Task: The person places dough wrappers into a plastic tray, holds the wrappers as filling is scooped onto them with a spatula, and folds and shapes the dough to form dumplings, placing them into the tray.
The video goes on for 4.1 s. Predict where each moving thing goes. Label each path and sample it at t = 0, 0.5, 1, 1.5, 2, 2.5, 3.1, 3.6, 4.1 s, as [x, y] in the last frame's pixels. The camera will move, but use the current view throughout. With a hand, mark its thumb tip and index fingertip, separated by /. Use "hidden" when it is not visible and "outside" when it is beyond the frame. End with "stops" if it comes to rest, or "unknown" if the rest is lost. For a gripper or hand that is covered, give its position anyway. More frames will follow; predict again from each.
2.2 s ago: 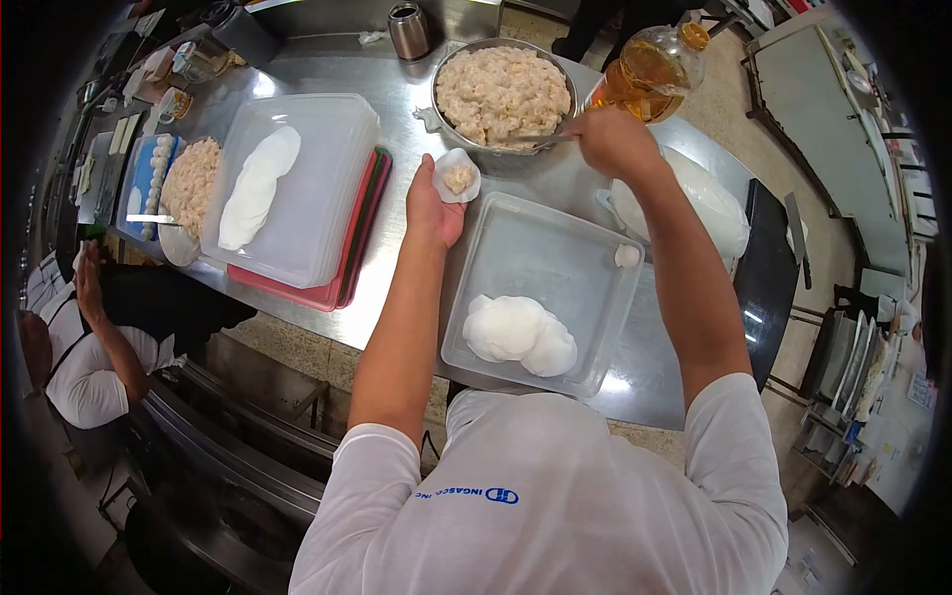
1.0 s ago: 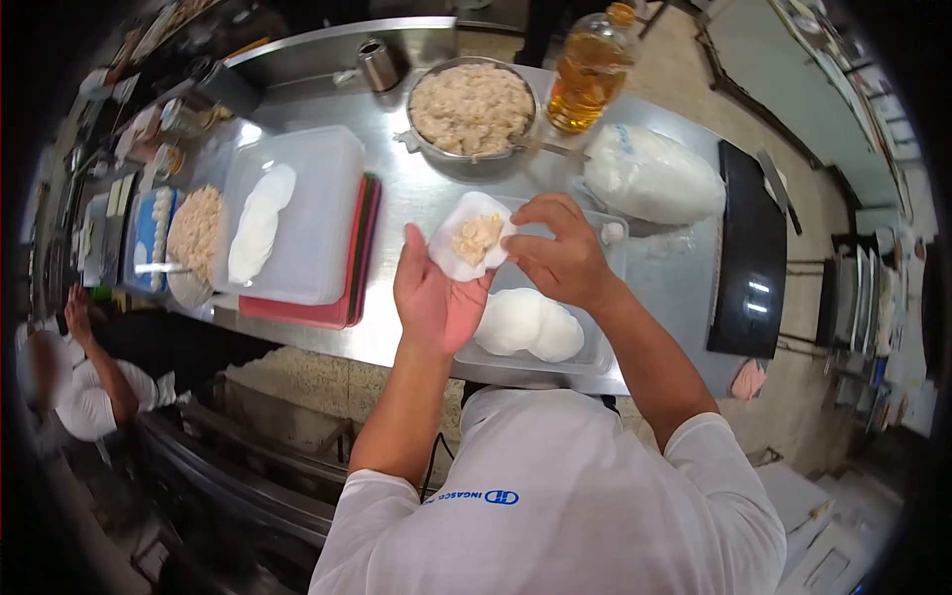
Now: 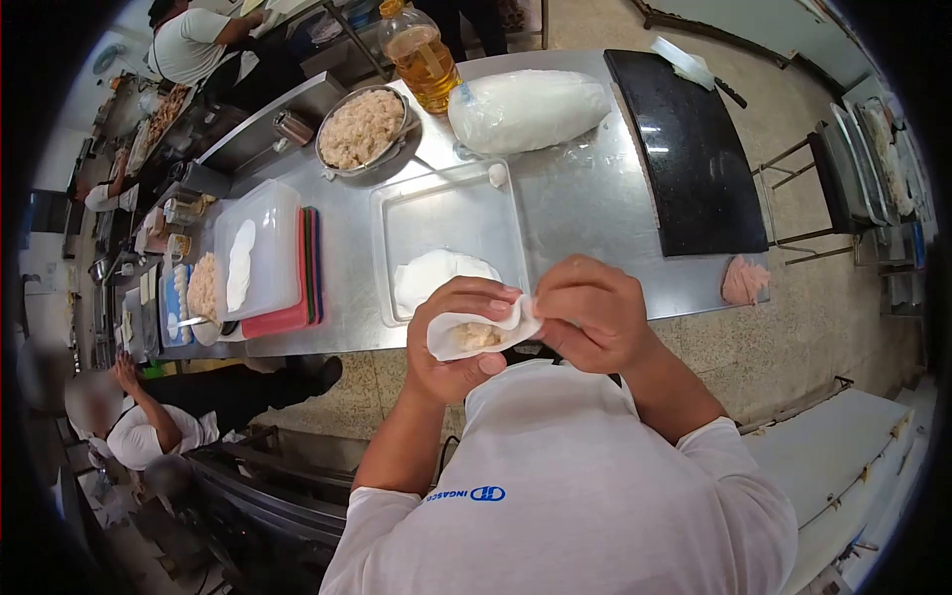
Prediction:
white dumpling wrapper: [479, 332] [475, 339] [413, 282] [398, 273] [496, 275] [552, 282] [517, 247] [430, 249] [436, 260]
left hand: [511, 375]/[501, 305] [507, 354]/[494, 315] [422, 303]/[430, 270] [401, 287]/[411, 261] [501, 283]/[503, 258] [568, 291]/[551, 262] [515, 258]/[511, 232] [414, 245]/[439, 206] [423, 257]/[439, 226]
right hand: [528, 328]/[535, 310] [518, 329]/[517, 317] [461, 301]/[445, 288] [421, 280]/[410, 264] [515, 272]/[512, 261] [575, 283]/[577, 272] [522, 248]/[525, 238] [414, 270]/[416, 223] [429, 276]/[422, 244]

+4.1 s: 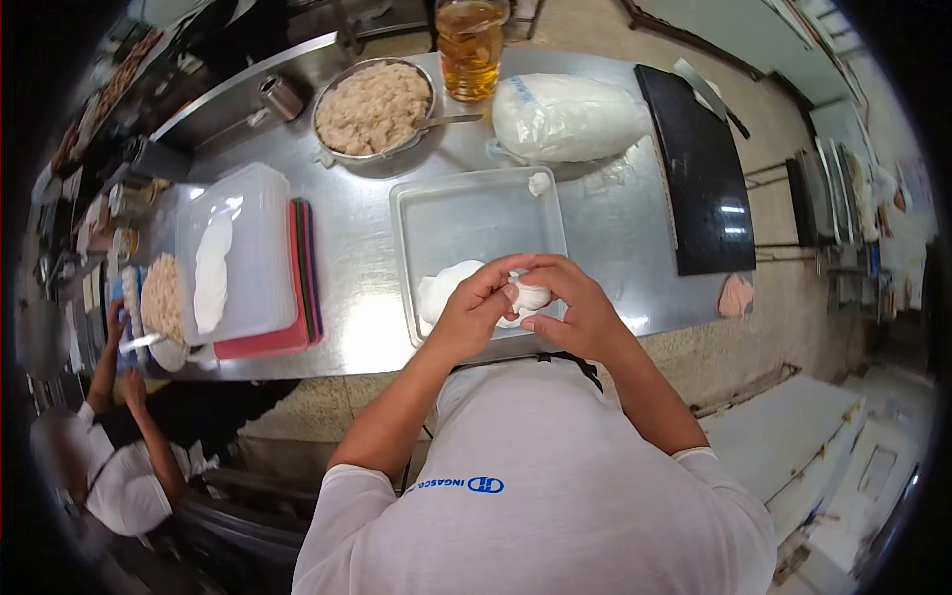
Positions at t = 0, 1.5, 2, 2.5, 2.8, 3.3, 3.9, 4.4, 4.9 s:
white dumpling wrapper: [530, 295] [522, 180] stops
white dumpling wrapper: hidden [456, 288] [472, 295] [477, 299] [482, 295] [472, 300] stops
left hand: [512, 289]/[529, 254] [441, 307]/[446, 262] [466, 300]/[463, 267] stops
right hand: [528, 315]/[524, 279] [463, 319]/[478, 302] [481, 302]/[492, 299] [489, 301]/[499, 299] [496, 288]/[503, 276] [485, 318]/[498, 307] stops

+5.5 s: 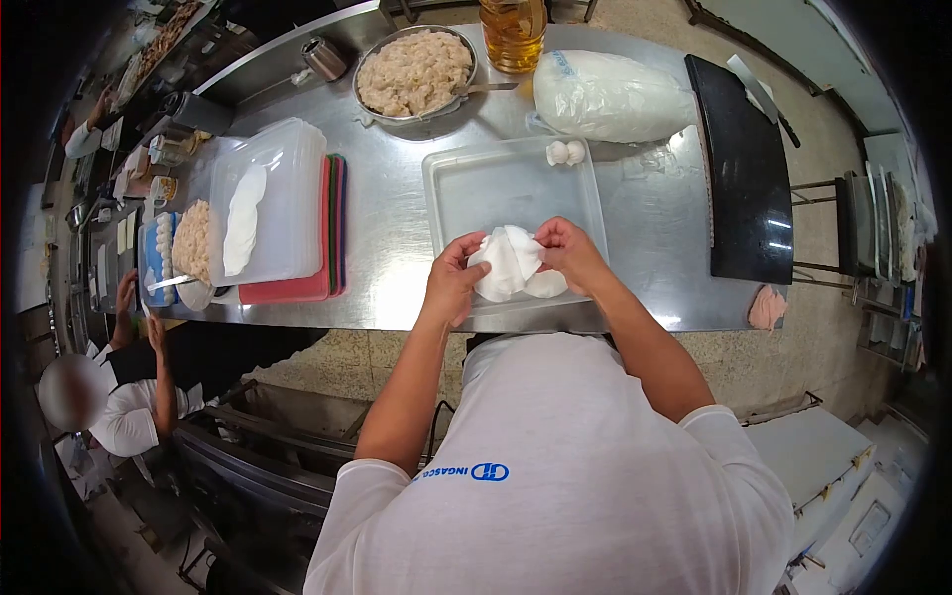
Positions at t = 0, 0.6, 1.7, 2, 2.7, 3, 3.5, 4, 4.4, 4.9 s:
metal spatula: [491, 88] [491, 88] [491, 88] [491, 88] [491, 88] [466, 84] [460, 83] [454, 98] [463, 68] [465, 79]
white dumpling wrapper: [510, 256] [531, 251] [525, 259] [526, 255] [520, 236] [484, 217] [427, 189] [452, 189] [458, 168] [390, 136]
left hand: [488, 267]/[484, 235] [509, 230]/[531, 222] [516, 241]/[522, 220] [521, 238]/[526, 217] [517, 248]/[520, 223] [505, 232]/[514, 209] [434, 203]/[437, 210] [423, 182]/[466, 170] [446, 175]/[444, 178] [377, 139]/[372, 116]
right hand: [539, 254]/[537, 238] [536, 233]/[534, 220] [541, 249]/[538, 244] [535, 242]/[537, 236] [490, 129]/[489, 118] [490, 83]/[498, 86] [491, 66]/[486, 69] [479, 90]/[478, 91] [488, 79]/[486, 72] [487, 95]/[483, 86]

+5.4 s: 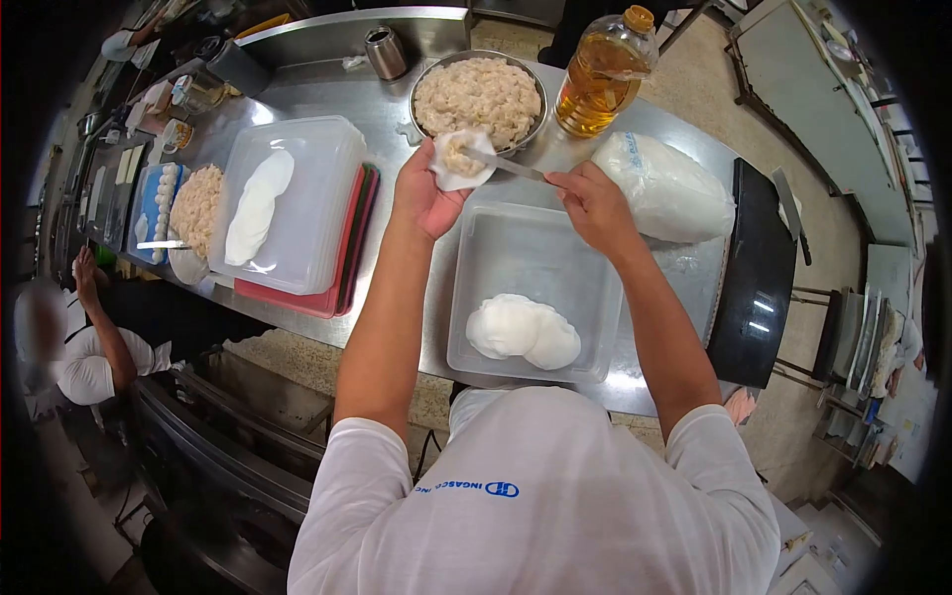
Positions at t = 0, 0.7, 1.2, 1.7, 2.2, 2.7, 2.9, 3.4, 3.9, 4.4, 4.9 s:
metal spatula: [509, 165] [507, 176] [525, 164] [507, 171] [513, 170] [513, 181] [514, 179] [511, 171] [501, 177] [511, 190] [547, 159]
white dumpling wrapper: [463, 159] [458, 171] [446, 162] [456, 166] [453, 169] [460, 175] [458, 176] [460, 167] [455, 172] [456, 190] [436, 271]
left hand: [427, 141]/[460, 133] [422, 154]/[455, 146] [409, 145]/[443, 133] [420, 150]/[451, 138] [416, 152]/[447, 141] [423, 154]/[459, 149] [421, 153]/[458, 147] [425, 135]/[454, 137] [417, 145]/[461, 146] [413, 166]/[455, 161] [363, 256]/[428, 229]
right hand: [565, 194]/[550, 181] [570, 201]/[552, 187] [577, 190]/[561, 175] [572, 194]/[554, 181] [573, 195]/[557, 183] [570, 202]/[555, 191] [571, 199]/[555, 189] [562, 187]/[547, 174] [569, 183]/[553, 169] [560, 196]/[553, 183] [495, 252]/[488, 235]

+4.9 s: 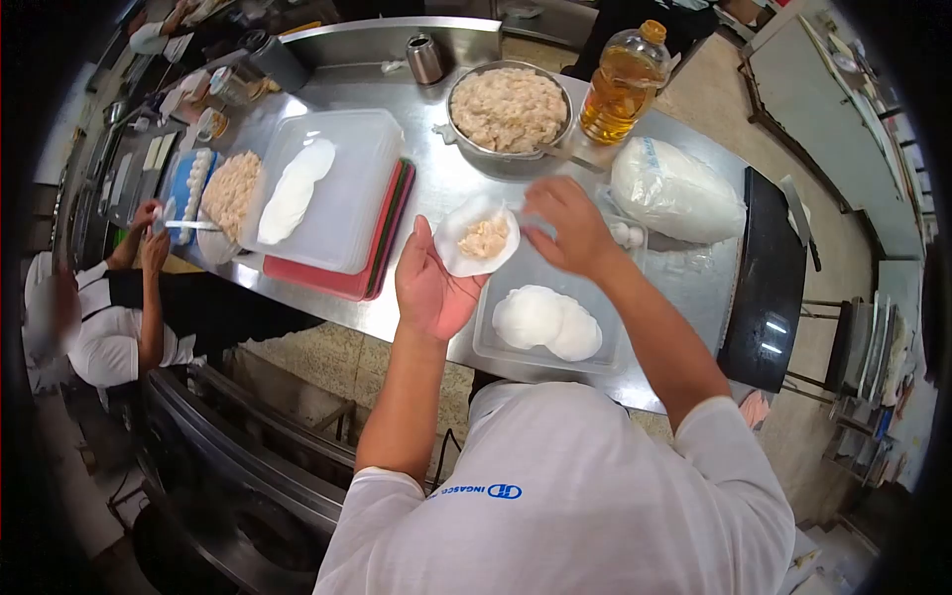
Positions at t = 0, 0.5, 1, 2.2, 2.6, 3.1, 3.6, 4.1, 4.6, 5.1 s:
white dumpling wrapper: [478, 238] [540, 334] [553, 380] [577, 382] [561, 378] [619, 392] [688, 431] [697, 433] [633, 363] [572, 310]
left hand: [411, 219]/[472, 200] [575, 387]/[564, 298] [601, 441]/[600, 362] [623, 415]/[610, 366] [602, 426]/[599, 364] [639, 433]/[641, 389] [699, 451]/[703, 437] [708, 452]/[725, 433] [633, 365]/[638, 315] [557, 303]/[577, 279]
right hand: [529, 229]/[525, 212] [589, 378]/[609, 305] [600, 409]/[626, 386] [625, 388]/[642, 381] [596, 394]/[615, 385] [637, 415]/[655, 409] [710, 447]/[723, 445] [715, 447]/[730, 443] [649, 399]/[666, 359] [574, 324]/[576, 297]

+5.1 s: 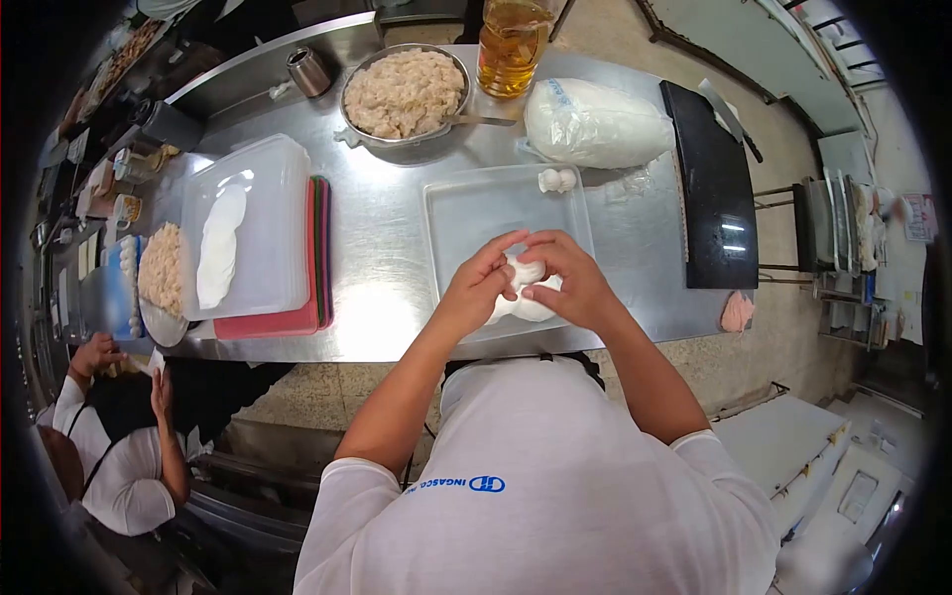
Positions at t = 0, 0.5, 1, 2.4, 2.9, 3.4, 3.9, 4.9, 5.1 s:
white dumpling wrapper: [525, 271] [533, 184] stops
white dumpling wrapper: hidden [492, 285] [496, 290] [507, 297] [512, 298] [518, 292] [506, 293] [514, 295] [503, 301]
left hand: [507, 268]/[520, 238] [485, 293]/[466, 262] [477, 295]/[484, 263] [501, 289]/[503, 274] [508, 288]/[511, 273] [489, 291]/[487, 271] [493, 291]/[491, 268] [505, 326]/[516, 319] [481, 312]/[494, 302]
right hand: [531, 283]/[524, 256] [540, 190]/[532, 177] [538, 204]/[534, 192] [513, 301]/[532, 304] [525, 304]/[538, 307] [565, 281]/[562, 270] [521, 291]/[531, 289] [540, 314]/[522, 298] [521, 327]/[515, 306]

